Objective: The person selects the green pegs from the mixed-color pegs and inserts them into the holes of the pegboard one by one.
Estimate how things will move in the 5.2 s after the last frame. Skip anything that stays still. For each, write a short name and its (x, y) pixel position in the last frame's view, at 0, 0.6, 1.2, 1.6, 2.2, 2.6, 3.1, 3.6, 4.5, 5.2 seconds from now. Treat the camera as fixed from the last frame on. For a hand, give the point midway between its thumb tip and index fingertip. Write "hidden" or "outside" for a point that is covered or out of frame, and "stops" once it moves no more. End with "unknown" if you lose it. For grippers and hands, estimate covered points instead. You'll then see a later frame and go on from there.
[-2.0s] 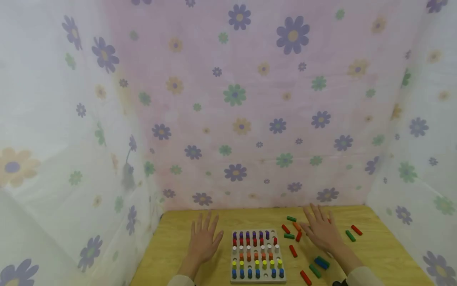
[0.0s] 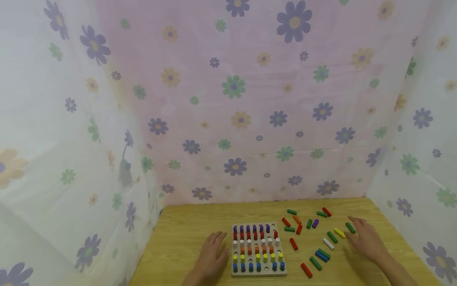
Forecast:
green peg: (351, 228) (351, 228) (351, 228) (351, 228) (350, 226) (351, 226) (351, 226) (340, 223) (315, 222) (292, 227)
left hand: (223, 240) (226, 244) (229, 245) stops
right hand: (341, 224) (347, 226) (347, 226) (348, 227) (349, 230) (348, 231) (349, 230) (337, 226) (313, 224) (290, 226)

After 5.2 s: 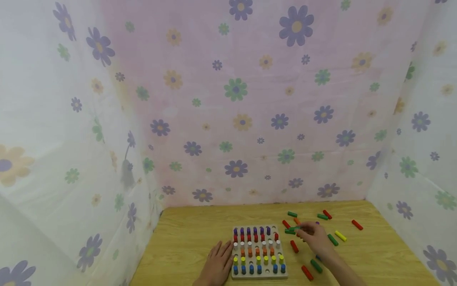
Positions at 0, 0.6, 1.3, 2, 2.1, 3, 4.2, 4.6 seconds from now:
green peg: (293, 229) (278, 230) (262, 228) (251, 225) (249, 225) (237, 225) stops
right hand: (291, 228) (274, 229) (257, 227) (246, 222) (245, 222) (232, 222) stops

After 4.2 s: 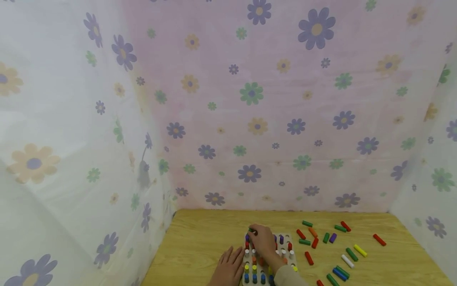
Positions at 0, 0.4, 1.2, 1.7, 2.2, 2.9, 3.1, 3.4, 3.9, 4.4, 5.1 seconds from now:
right hand: (243, 229) (242, 230) (241, 231) (242, 229) (246, 227) (269, 233) (277, 233) (289, 232) (311, 232) (325, 236) (336, 229)

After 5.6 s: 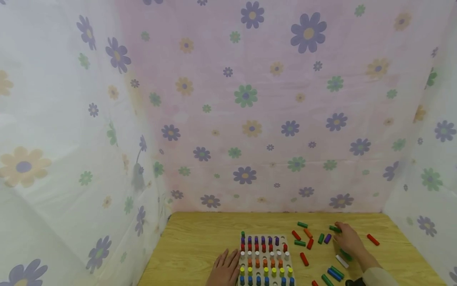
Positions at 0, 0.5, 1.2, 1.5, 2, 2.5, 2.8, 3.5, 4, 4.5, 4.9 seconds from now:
green peg: (335, 229) (334, 229) (330, 231) (330, 230) (331, 226) (329, 227) (326, 225) (316, 225) (306, 228) (297, 229) (286, 228)
right hand: (331, 230) (330, 230) (329, 233) (328, 233) (329, 228) (325, 229) (322, 228) (312, 227) (303, 230) (292, 228) (280, 228)

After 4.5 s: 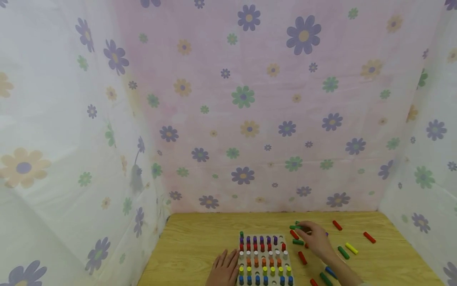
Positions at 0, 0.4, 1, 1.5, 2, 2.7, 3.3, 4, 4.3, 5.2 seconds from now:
green peg: (295, 227) (284, 227) (268, 228) (258, 231) (251, 230) (250, 232) (250, 233) hidden hidden (248, 234)
right hand: (290, 227) (278, 228) (263, 228) (253, 229) (245, 229) (244, 231) (243, 234) (242, 233) (242, 233) (255, 219)

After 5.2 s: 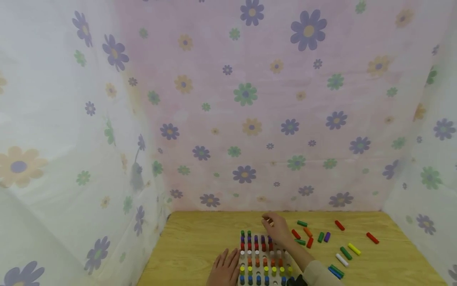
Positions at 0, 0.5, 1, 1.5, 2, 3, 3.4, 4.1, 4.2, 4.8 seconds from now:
right hand: (257, 219) (281, 218) (300, 219) (299, 223) (297, 224) (296, 224) (297, 219) (299, 217) (299, 218) (296, 223)

